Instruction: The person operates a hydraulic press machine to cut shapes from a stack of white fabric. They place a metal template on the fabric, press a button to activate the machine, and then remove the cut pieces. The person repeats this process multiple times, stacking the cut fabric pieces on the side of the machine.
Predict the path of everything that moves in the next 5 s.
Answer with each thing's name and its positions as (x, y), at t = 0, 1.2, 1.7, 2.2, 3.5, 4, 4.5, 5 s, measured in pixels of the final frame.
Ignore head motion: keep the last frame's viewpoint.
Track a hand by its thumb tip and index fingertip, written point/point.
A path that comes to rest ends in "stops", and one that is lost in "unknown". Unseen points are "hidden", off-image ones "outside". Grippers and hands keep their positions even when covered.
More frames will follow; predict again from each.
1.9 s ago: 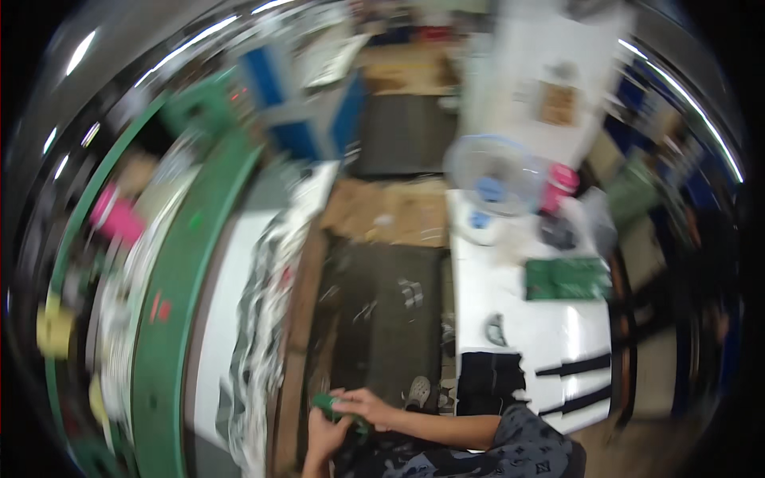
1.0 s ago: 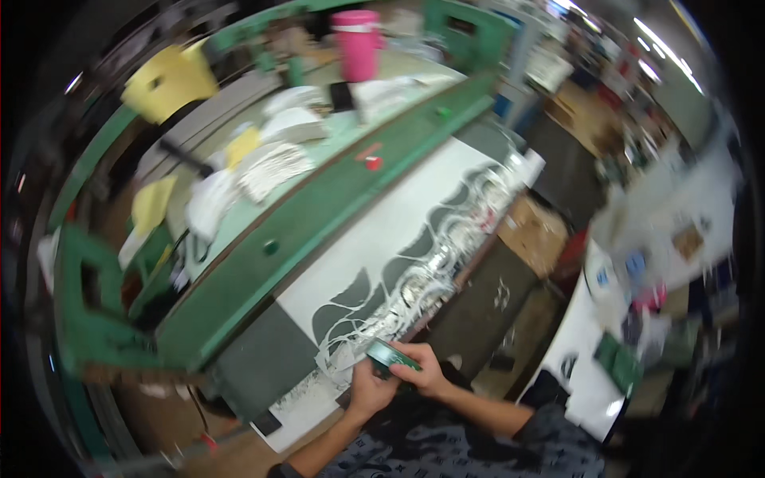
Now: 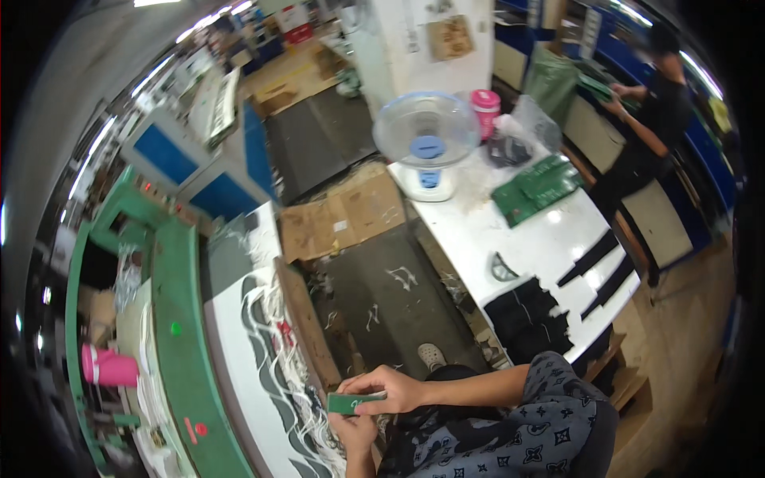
green metal cutting die: (354, 404) (331, 459) outside outside outside stops
white cut fabric piece: hidden (325, 424) (215, 462) outside outside (178, 468) hidden hidden
left hand: (369, 394)/(358, 382) (339, 466)/(304, 465) outside outside outside outside/(170, 477) (175, 466)/(163, 467) outside
right hand: (359, 414)/(343, 403) (299, 400)/(299, 412) (199, 459)/(191, 441) outside (201, 476)/(174, 471) (197, 464)/(168, 462) (186, 462)/(166, 453) outside

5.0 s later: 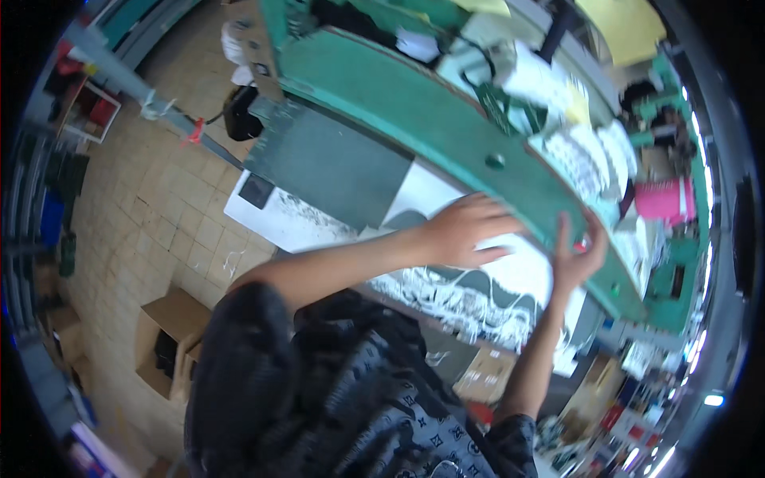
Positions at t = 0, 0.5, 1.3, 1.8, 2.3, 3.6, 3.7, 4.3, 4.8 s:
green metal cutting die: (512, 110) (512, 110) (540, 118) (516, 240) (496, 267) (488, 272) (489, 272) (514, 281) (514, 281)
sliding press table with grey cutting board: (442, 239) (442, 239) (442, 239) (442, 239) (442, 239) (442, 239) (442, 239) (449, 269) (450, 262)
large white fabric sheet stack: (490, 253) (490, 253) (490, 253) (490, 253) (490, 253) (490, 253) (490, 253) (496, 270) (495, 284)
left hand: (505, 251)/(517, 228) (364, 297)/(356, 282) (526, 132)/(541, 95) (495, 252)/(505, 214) (485, 265)/(482, 240) (466, 276)/(467, 261) (466, 276)/(467, 261) (471, 216)/(460, 196) (459, 237)/(442, 233)
right hand: (558, 214)/(583, 207) (387, 282)/(398, 254) (456, 307)/(487, 282) (453, 308)/(486, 283) (479, 289)/(501, 275) (485, 287)/(497, 277) (485, 287)/(497, 277) (470, 333)/(480, 326) (454, 328)/(472, 322)

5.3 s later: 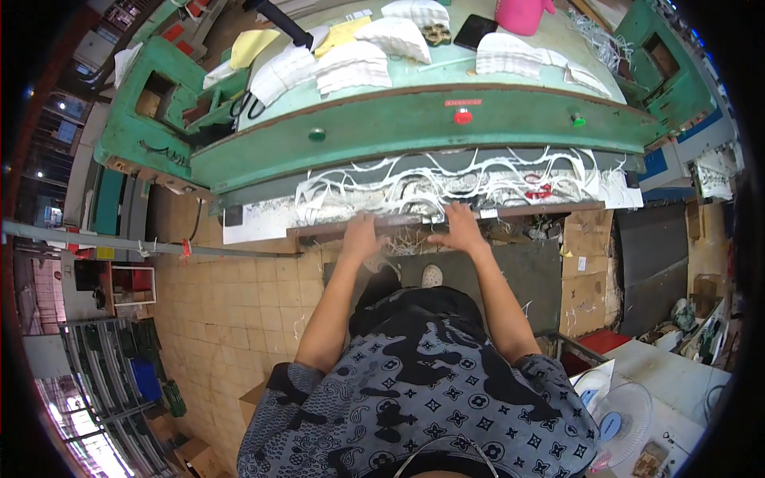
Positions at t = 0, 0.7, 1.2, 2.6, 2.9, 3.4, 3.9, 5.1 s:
green metal cutting die: (407, 141) (407, 141) (397, 165) (314, 210) (446, 161) (447, 146) (450, 152) hidden
white cut fabric piece: hidden hidden hidden (281, 182) (261, 171) (279, 144) stops
sliding press table with grey cutting board: (424, 189) (427, 195) (430, 215) (430, 215) (430, 215) (430, 215) (430, 215) (428, 187)
left hand: (387, 236)/(372, 216) (379, 231)/(372, 226) (380, 171)/(381, 160) (310, 212)/(317, 207) (273, 177)/(259, 166) (446, 174)/(423, 140) (450, 177)/(425, 148) (434, 202)/(424, 189)
right hand: (430, 237)/(446, 208) (439, 226)/(453, 219) (423, 191)/(415, 163) (354, 234)/(353, 224) (458, 176)/(454, 174) (456, 181)/(467, 162) (458, 181)/(472, 165) (527, 150)/(528, 152)

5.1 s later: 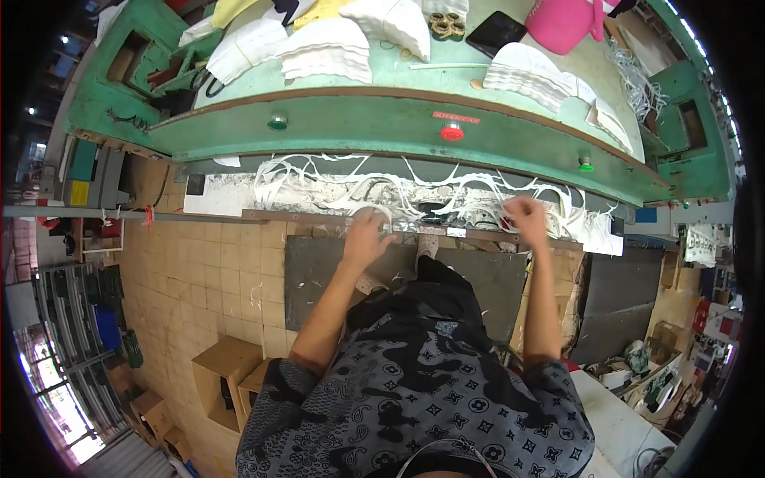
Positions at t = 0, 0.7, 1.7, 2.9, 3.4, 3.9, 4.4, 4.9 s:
sliding press table with grey cutting board: (400, 194) (407, 177) (409, 230) (409, 230) (409, 227) (416, 223) (425, 218) (426, 223)
large white fabric sheet stack: (424, 182) (432, 173) (426, 198) (426, 198) (426, 204) (432, 220) (441, 219) (444, 204)
left hand: (393, 237)/(385, 221) (384, 230)/(368, 206) (388, 217)/(386, 192) (447, 225)/(443, 212) (450, 281)/(448, 266) (437, 299)/(434, 277) (437, 288)/(428, 269) (446, 276)/(435, 263)
right hand: (509, 202)/(510, 203) (448, 231)/(461, 218) (469, 197)/(513, 194) (484, 226)/(491, 210) (529, 204)/(532, 209) (486, 295)/(494, 278) (479, 283)/(488, 269) (489, 281)/(493, 269)

